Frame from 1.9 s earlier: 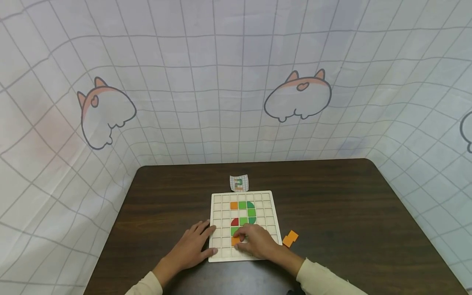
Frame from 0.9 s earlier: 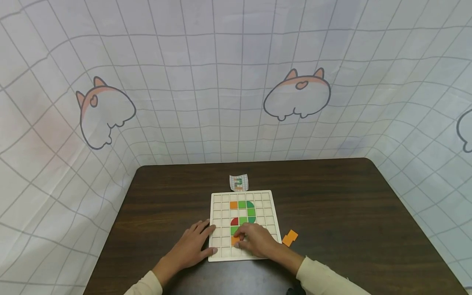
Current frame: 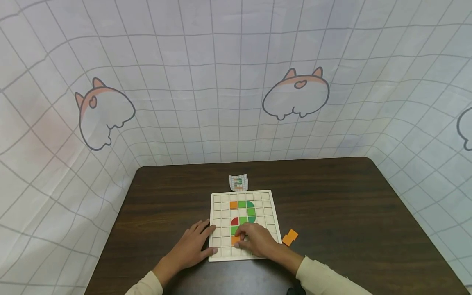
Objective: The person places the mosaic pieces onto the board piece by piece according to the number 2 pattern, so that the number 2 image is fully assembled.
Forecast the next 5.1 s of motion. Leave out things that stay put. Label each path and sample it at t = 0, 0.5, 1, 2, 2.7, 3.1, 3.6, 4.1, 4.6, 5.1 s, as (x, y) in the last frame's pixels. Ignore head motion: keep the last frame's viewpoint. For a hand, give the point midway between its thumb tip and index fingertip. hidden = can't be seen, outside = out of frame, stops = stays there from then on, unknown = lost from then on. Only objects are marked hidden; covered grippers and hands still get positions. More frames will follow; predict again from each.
orange square mosaic tile: (293, 234) (293, 234) (293, 234) (293, 234) (294, 236) (295, 236) (295, 233) (286, 234) (273, 232) (260, 235)
right hand: (234, 238) (236, 237) (256, 229) (287, 232) (288, 235) (288, 235) (288, 232) (279, 233) (268, 230) (255, 234)

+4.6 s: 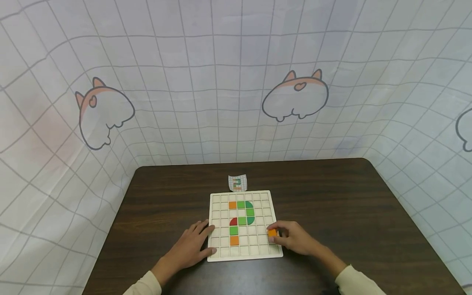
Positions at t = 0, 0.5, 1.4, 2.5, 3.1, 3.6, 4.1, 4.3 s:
orange square mosaic tile: (272, 233) (259, 235) (245, 238) stops
right hand: (266, 231) (254, 234) (243, 236) (242, 237) (242, 238) (252, 231) (275, 230) (279, 233)

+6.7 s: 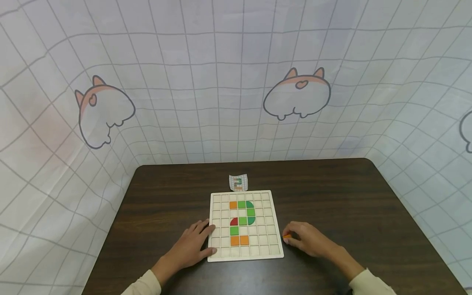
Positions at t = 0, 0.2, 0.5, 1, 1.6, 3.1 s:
orange square mosaic tile: (287, 238) (286, 238) (282, 237) (270, 235) (260, 236) hidden
right hand: (281, 235) (280, 236) (275, 236) (263, 233) (255, 234) unknown

